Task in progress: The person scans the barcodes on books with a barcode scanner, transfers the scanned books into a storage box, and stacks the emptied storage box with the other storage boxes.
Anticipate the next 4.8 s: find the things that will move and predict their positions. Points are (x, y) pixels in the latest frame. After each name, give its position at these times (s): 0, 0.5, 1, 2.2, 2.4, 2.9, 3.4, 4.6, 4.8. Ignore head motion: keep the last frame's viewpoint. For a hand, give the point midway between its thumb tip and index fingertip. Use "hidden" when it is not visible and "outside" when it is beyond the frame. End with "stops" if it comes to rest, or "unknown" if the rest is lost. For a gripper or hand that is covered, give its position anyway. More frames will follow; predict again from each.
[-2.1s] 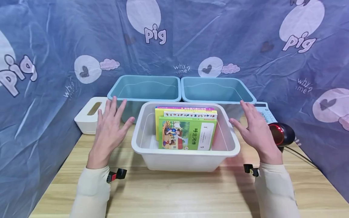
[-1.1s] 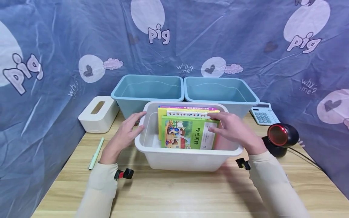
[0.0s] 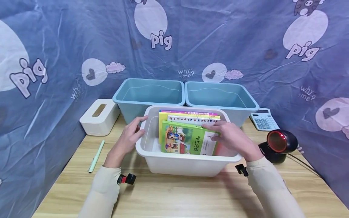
green book: (190, 139) (190, 139) (191, 139) (252, 103) (271, 111) (265, 145) (262, 155) (265, 150) (273, 135)
right hand: (211, 134) (210, 135) (212, 132) (300, 117) (316, 130) (300, 153) (290, 164) (302, 158) (315, 145)

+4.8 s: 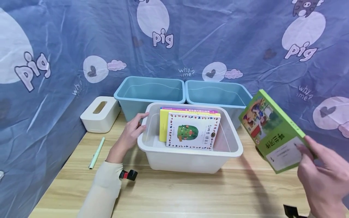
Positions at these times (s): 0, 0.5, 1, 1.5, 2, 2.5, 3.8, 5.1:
green book: (273, 131) (222, 87) (168, 81) (154, 85) (152, 90) (153, 95) hidden hidden
right hand: (313, 140) (255, 83) (189, 70) (174, 75) (171, 83) (171, 92) (167, 101) (176, 98)

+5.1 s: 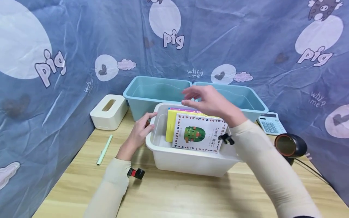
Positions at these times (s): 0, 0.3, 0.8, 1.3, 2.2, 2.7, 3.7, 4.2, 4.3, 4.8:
white book with dotted border: (199, 133) (199, 133) (199, 133) (199, 133) (200, 134) (200, 136) (206, 121) (241, 101) (253, 103) (301, 142)
right hand: (186, 99) (215, 108) (221, 117) (218, 120) (218, 125) (216, 127) (229, 115) (279, 99) (295, 103) (348, 145)

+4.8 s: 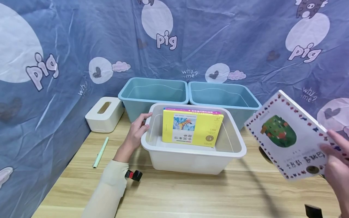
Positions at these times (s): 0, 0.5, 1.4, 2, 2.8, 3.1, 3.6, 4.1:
white book with dotted border: (292, 136) (277, 160) (264, 162) (265, 161) (246, 94) (205, 81) (160, 80) (153, 93)
right hand: (336, 137) (316, 161) (293, 161) (296, 160) (282, 87) (227, 68) (174, 66) (166, 86)

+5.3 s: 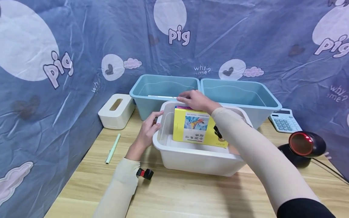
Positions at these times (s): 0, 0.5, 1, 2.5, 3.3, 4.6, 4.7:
white book with dotted border: (162, 97) (171, 97) stops
yellow book: (201, 128) (201, 128) (201, 128) (204, 128) (203, 129) (243, 93) (257, 96)
right hand: (181, 97) (188, 87) (208, 63) (228, 117) (225, 120) (286, 90) (305, 93)

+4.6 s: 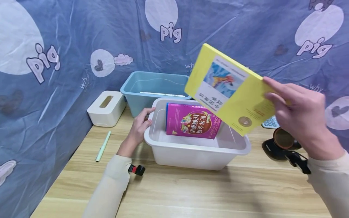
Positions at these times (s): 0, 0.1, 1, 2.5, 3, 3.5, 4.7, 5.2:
yellow book: (233, 90) (245, 93) (282, 146) (274, 158) (278, 158) (283, 155) (183, 76) (163, 76)
right hand: (271, 87) (288, 90) (324, 149) (309, 164) (317, 164) (326, 162) (206, 61) (184, 65)

